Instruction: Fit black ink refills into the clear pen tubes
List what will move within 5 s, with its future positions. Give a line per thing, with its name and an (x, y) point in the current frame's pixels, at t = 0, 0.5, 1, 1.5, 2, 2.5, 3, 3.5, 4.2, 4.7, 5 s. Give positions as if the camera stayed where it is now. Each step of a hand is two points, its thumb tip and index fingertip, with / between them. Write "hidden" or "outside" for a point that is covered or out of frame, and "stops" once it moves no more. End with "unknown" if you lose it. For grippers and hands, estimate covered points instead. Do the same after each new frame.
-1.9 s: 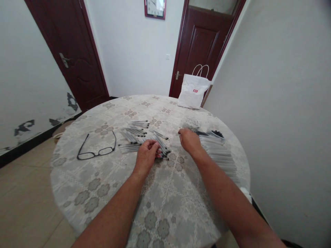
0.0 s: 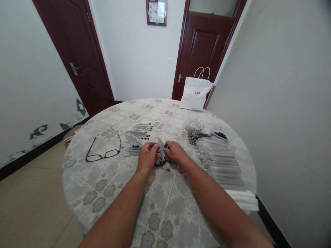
left hand: (158, 145)/(157, 145) (157, 144)/(156, 144) (167, 147)/(167, 149) (166, 146)/(166, 147) (164, 145)/(164, 146) (163, 146)/(163, 146) (164, 146)/(164, 147) (164, 146)/(163, 146) (161, 143)/(160, 146) stops
right hand: (167, 149)/(166, 148) (172, 155)/(171, 151) (177, 154)/(172, 153) (176, 148)/(175, 158) (175, 150)/(174, 155) (175, 150)/(174, 157) (175, 150)/(173, 155) (174, 150)/(173, 151) (174, 153)/(173, 151) (189, 146)/(185, 147) (223, 126)/(222, 122)

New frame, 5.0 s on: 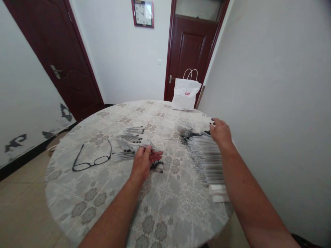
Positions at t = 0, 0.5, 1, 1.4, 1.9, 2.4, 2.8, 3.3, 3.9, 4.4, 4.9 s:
clear pen tube: (151, 149) (155, 151) (141, 146) (149, 149) (156, 154) hidden hidden hidden hidden hidden hidden
black ink refill: hidden hidden (154, 154) (191, 131) (190, 133) hidden hidden hidden hidden hidden hidden
left hand: (152, 145)/(151, 149) (157, 148)/(156, 151) (145, 144)/(147, 151) (153, 147)/(154, 149) (162, 155)/(163, 152) (162, 164)/(170, 163) (168, 159)/(168, 169) (168, 157)/(166, 171) (160, 153)/(163, 151) (156, 150)/(155, 151) (144, 147)/(145, 147)
right hand: (211, 125)/(210, 121) (163, 150)/(160, 158) (163, 160)/(162, 163) (197, 133)/(197, 135) (197, 134)/(196, 135) (168, 151)/(167, 150) (168, 157)/(168, 158) (167, 155)/(168, 159) (186, 135)/(185, 134) (166, 149)/(165, 148) (172, 147)/(170, 147)

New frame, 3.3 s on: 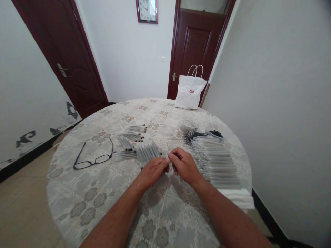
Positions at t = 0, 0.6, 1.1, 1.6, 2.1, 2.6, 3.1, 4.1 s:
left hand: (170, 158)/(168, 173) (162, 154)/(165, 152) (158, 150)/(157, 151) (146, 146)/(147, 147) (139, 145)/(139, 144) (140, 145)/(140, 144) (142, 147)/(141, 146) (141, 150)/(142, 148)
right hand: (170, 156)/(171, 160) (191, 135)/(189, 134) (169, 149)/(167, 149) (175, 147)/(173, 147) (178, 144)/(176, 144) (175, 142)/(173, 142) (175, 143)/(172, 141) (161, 150)/(163, 149)

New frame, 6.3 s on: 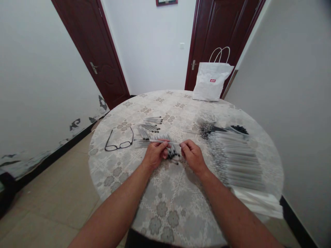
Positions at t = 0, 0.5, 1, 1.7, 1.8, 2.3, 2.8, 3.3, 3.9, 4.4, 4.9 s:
clear pen tube: (165, 143) (164, 142) (164, 142) (162, 143) (163, 143) (162, 148) (160, 147) (162, 143) (161, 145) (160, 143) (158, 141)
left hand: (168, 142)/(169, 142) (167, 143)/(168, 142) (167, 144)/(168, 143) (166, 143)/(166, 142) (165, 143)/(166, 142) (161, 148)/(163, 147) (162, 147)/(163, 145) (164, 143)/(166, 142) (165, 144)/(167, 143) (163, 143)/(165, 142) (162, 141)/(164, 141)
right hand: (182, 145)/(182, 150) (182, 144)/(181, 152) (182, 146)/(181, 151) (180, 146)/(179, 146) (181, 145)/(180, 149) (179, 149)/(178, 157) (176, 150)/(176, 156) (178, 148)/(178, 146) (178, 147)/(179, 145) (177, 146)/(178, 147) (176, 148)/(177, 146)

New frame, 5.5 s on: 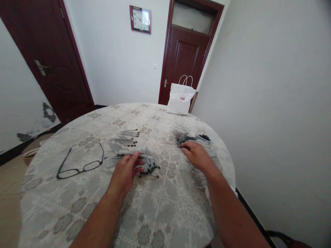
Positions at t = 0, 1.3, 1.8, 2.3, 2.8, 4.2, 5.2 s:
clear pen tube: (138, 155) (128, 179) (127, 163) (120, 159) hidden hidden hidden
black ink refill: hidden hidden hidden (150, 176) (191, 137) hidden hidden
left hand: (140, 153)/(140, 155) (154, 165)/(154, 178) (127, 153)/(131, 156) (118, 153)/(122, 152) (134, 155)/(139, 156) (148, 162)/(153, 162) (143, 158)/(142, 156)
right hand: (183, 147)/(180, 148) (154, 161)/(153, 160) (135, 186)/(135, 184) (159, 180)/(157, 182) (197, 137)/(196, 139) (170, 155)/(168, 154) (157, 164)/(155, 162)

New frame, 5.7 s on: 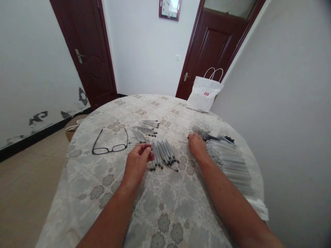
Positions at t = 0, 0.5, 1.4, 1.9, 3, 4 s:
left hand: (153, 147)/(152, 145) (143, 140)/(143, 138) (153, 143)/(150, 141) (151, 143)/(150, 141) (155, 146)/(152, 144) (154, 146)/(152, 145)
right hand: (192, 140)/(190, 140) (187, 143)/(187, 143) (178, 162)/(179, 163) (179, 164)/(179, 164) (244, 201)/(247, 203) (214, 193)/(216, 196)

